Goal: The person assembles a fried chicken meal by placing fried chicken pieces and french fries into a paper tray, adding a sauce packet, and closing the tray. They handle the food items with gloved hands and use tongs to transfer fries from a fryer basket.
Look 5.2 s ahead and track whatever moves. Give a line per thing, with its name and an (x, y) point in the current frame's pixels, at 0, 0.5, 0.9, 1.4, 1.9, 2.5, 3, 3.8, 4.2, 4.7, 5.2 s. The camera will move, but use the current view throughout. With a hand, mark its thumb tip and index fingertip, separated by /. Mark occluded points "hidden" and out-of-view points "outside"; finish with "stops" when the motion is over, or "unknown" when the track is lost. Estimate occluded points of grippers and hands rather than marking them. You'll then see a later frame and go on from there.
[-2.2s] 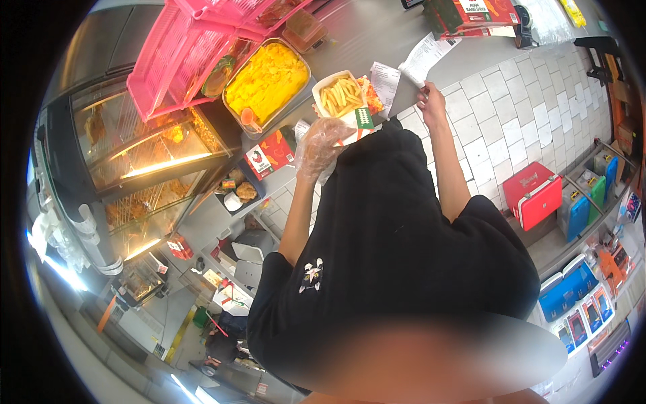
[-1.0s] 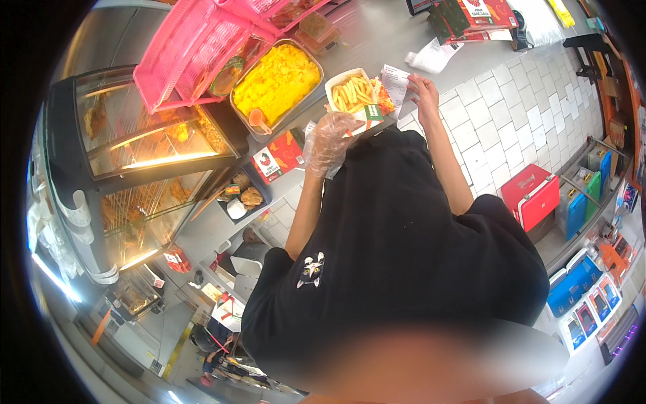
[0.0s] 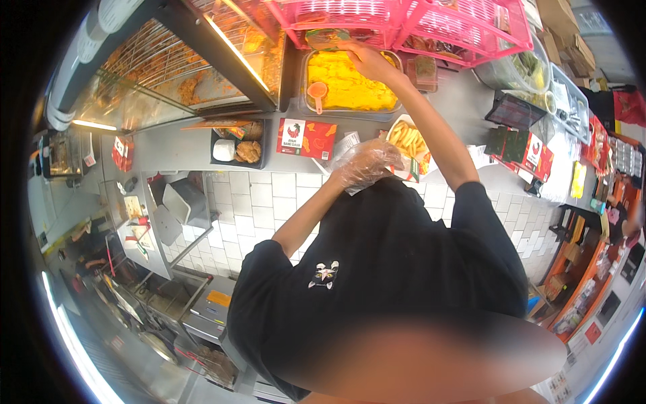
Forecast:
green and orange sauce bag: (327, 39) (332, 37) (334, 41) (401, 86) (360, 51) (363, 53) (354, 49) (359, 42) stops
left hand: (389, 174)/(399, 168) (405, 164)/(412, 160) (404, 166)/(408, 163) (398, 171)/(404, 168) (393, 184)/(400, 180) (394, 184)/(404, 178) (394, 182)/(402, 176) (394, 186)/(400, 179) (391, 181)/(390, 164) (407, 132)/(401, 127) (403, 134)/(399, 131)
right hand: (347, 52)/(340, 44) (315, 28)/(313, 23) (319, 41)/(317, 29) (406, 90)/(406, 75) (369, 55)/(373, 42) (383, 43)/(375, 38) (373, 54)/(375, 54) (413, 137)/(414, 127) (409, 188)/(422, 177) (427, 134)/(425, 140) (427, 137)/(421, 140)

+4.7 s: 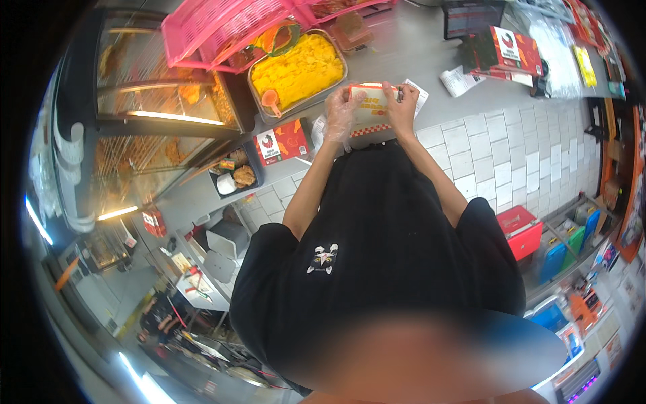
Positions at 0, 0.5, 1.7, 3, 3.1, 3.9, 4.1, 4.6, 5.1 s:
white paper box of fries: (368, 105) (374, 107) (495, 134) (523, 113) (528, 109) (530, 73) stops
left hand: (364, 92)/(359, 90) (365, 95)/(361, 94) (502, 127)/(494, 114) (533, 119)/(515, 89) (531, 117)/(511, 87) (426, 99)/(404, 97) (443, 97)/(422, 92) (450, 149)/(450, 142) (379, 199)/(379, 197)
right hand: (384, 84)/(391, 90) (390, 86)/(390, 92) (538, 88)/(533, 89) (530, 117)/(529, 113) (535, 111)/(535, 109) (465, 126)/(468, 101) (447, 103)/(448, 86) (419, 45)/(417, 40) (469, 146)/(466, 139)

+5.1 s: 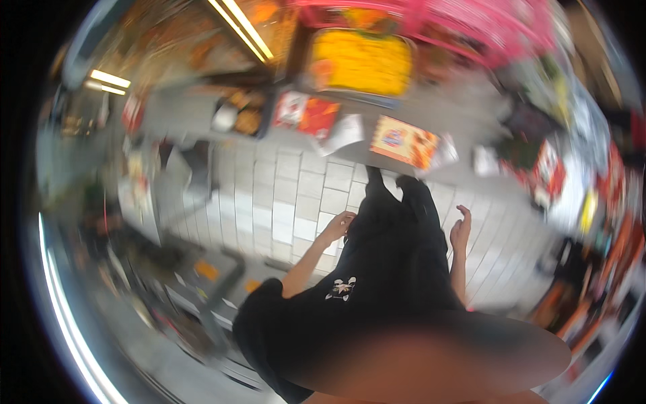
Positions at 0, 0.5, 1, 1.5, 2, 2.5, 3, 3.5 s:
left hand: (355, 217)/(356, 214) (492, 206)/(502, 207) (443, 281)/(441, 278) (477, 290)/(474, 287) (524, 290)/(519, 289) (546, 302)/(545, 301) (557, 311)/(557, 309) (560, 326)/(557, 322)
right hand: (458, 217)/(458, 210) (413, 275)/(406, 276) (419, 288)/(411, 285) (448, 298)/(441, 294) (473, 314)/(468, 309) (500, 320)/(496, 316) (521, 325)/(517, 322) (545, 328)/(545, 323)

